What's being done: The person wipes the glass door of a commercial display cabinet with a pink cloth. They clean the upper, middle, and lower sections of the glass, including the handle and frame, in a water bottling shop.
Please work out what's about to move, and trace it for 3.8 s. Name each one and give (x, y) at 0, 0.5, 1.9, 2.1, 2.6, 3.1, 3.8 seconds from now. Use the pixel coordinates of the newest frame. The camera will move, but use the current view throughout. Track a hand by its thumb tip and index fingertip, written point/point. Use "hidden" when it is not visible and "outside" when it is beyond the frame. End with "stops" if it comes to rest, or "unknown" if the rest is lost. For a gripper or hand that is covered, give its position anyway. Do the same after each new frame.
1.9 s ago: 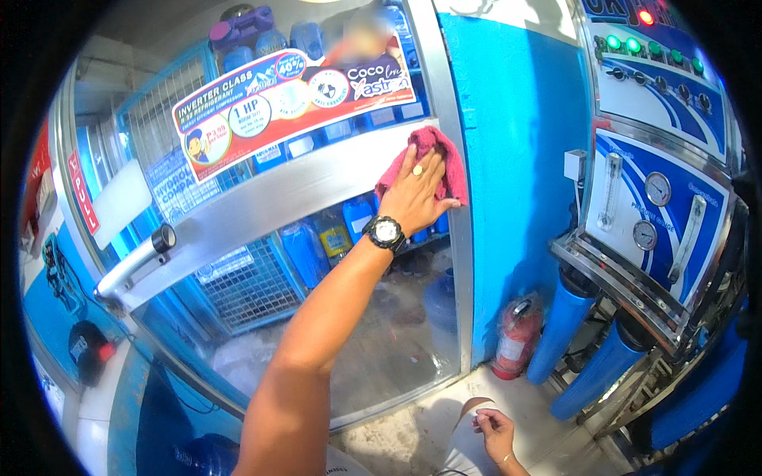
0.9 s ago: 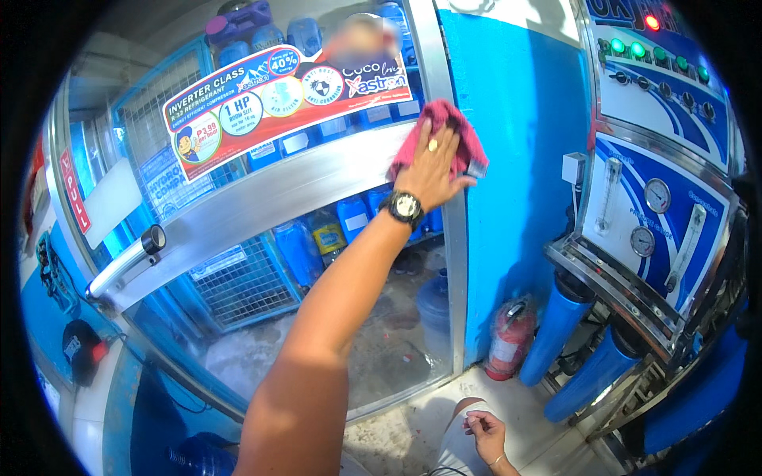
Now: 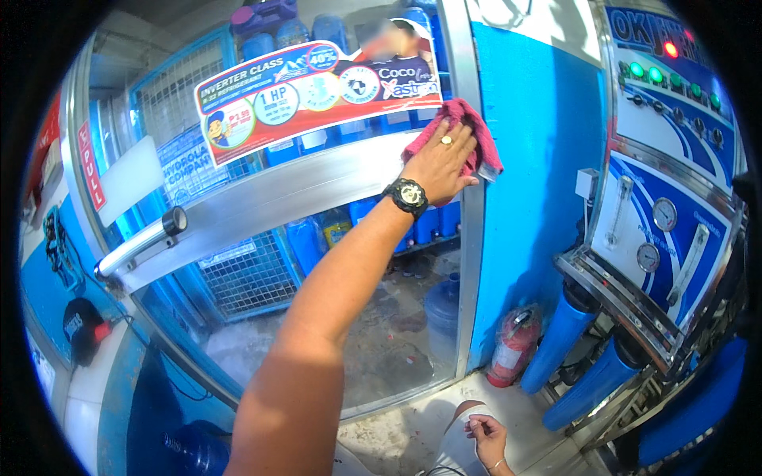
pink cloth: (462, 133) (287, 203) (176, 261) (172, 260) (154, 275) (148, 281) (150, 285)
left hand: (479, 181)/(473, 137) (301, 234)/(288, 201) (192, 273)/(168, 254) (188, 267)/(155, 247) (171, 269)/(156, 264) (161, 269)/(149, 268) (154, 281)/(152, 274)
right hand: (473, 422)/(469, 419) (461, 421)/(458, 419) (415, 424)/(412, 422) (408, 425)/(407, 423) (414, 425)/(412, 423) (421, 425)/(419, 424) (408, 430)/(406, 428)

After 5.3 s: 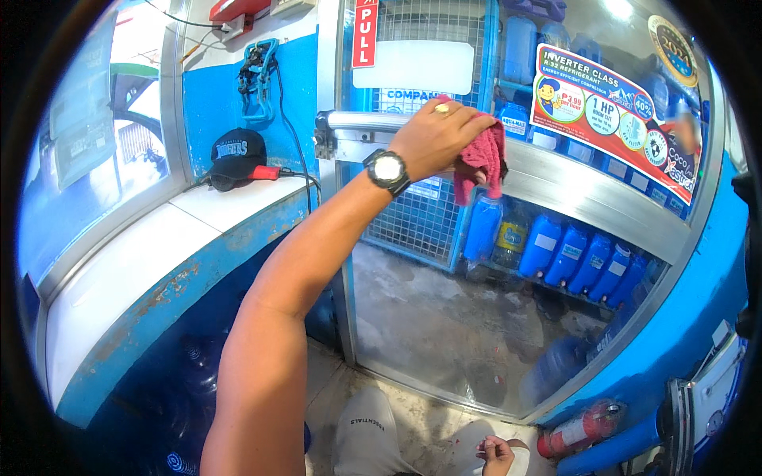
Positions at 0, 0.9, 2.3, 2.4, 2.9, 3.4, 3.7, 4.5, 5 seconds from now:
pink cloth: (479, 152) (431, 145) (553, 185) (543, 156) (659, 236) (667, 123) (610, 71) hidden (610, 18)
left hand: (469, 148)/(488, 122) (418, 138)/(420, 115) (539, 187)/(560, 148) (535, 159)/(541, 128) (661, 249)/(671, 231) (671, 152)/(674, 120) (586, 81)/(598, 65) unknown
right hand: (488, 441)/(486, 439) (488, 443)/(486, 441) (510, 407)/(508, 403) (527, 378)/(525, 372) (665, 270)/(658, 263) (693, 135)/(676, 150) (609, 63)/(615, 84) unknown

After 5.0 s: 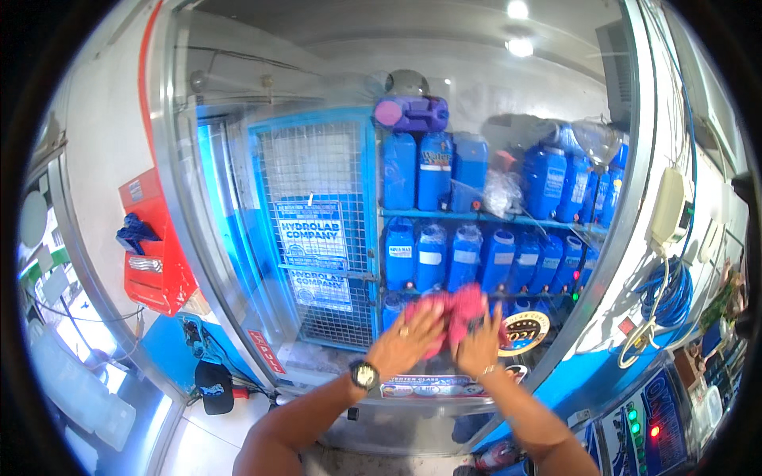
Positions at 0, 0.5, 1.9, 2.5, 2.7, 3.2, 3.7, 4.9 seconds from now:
pink cloth: (455, 314) (418, 3) (257, 105) (286, 307) (285, 121) (382, 161) (480, 264) (584, 148)
left hand: (433, 337)/(443, 307) (405, 12)/outside (241, 124)/(230, 87) (278, 317)/(266, 289) (270, 139)/(261, 96) (367, 202)/(352, 158) (462, 296)/(459, 252) (571, 163)/(576, 119)
right hand: (447, 324)/(452, 291) outside (249, 99)/(270, 62) (287, 316)/(289, 302) (282, 131)/(299, 99) (385, 192)/(399, 169) (475, 287)/(487, 264) (574, 159)/(590, 137)

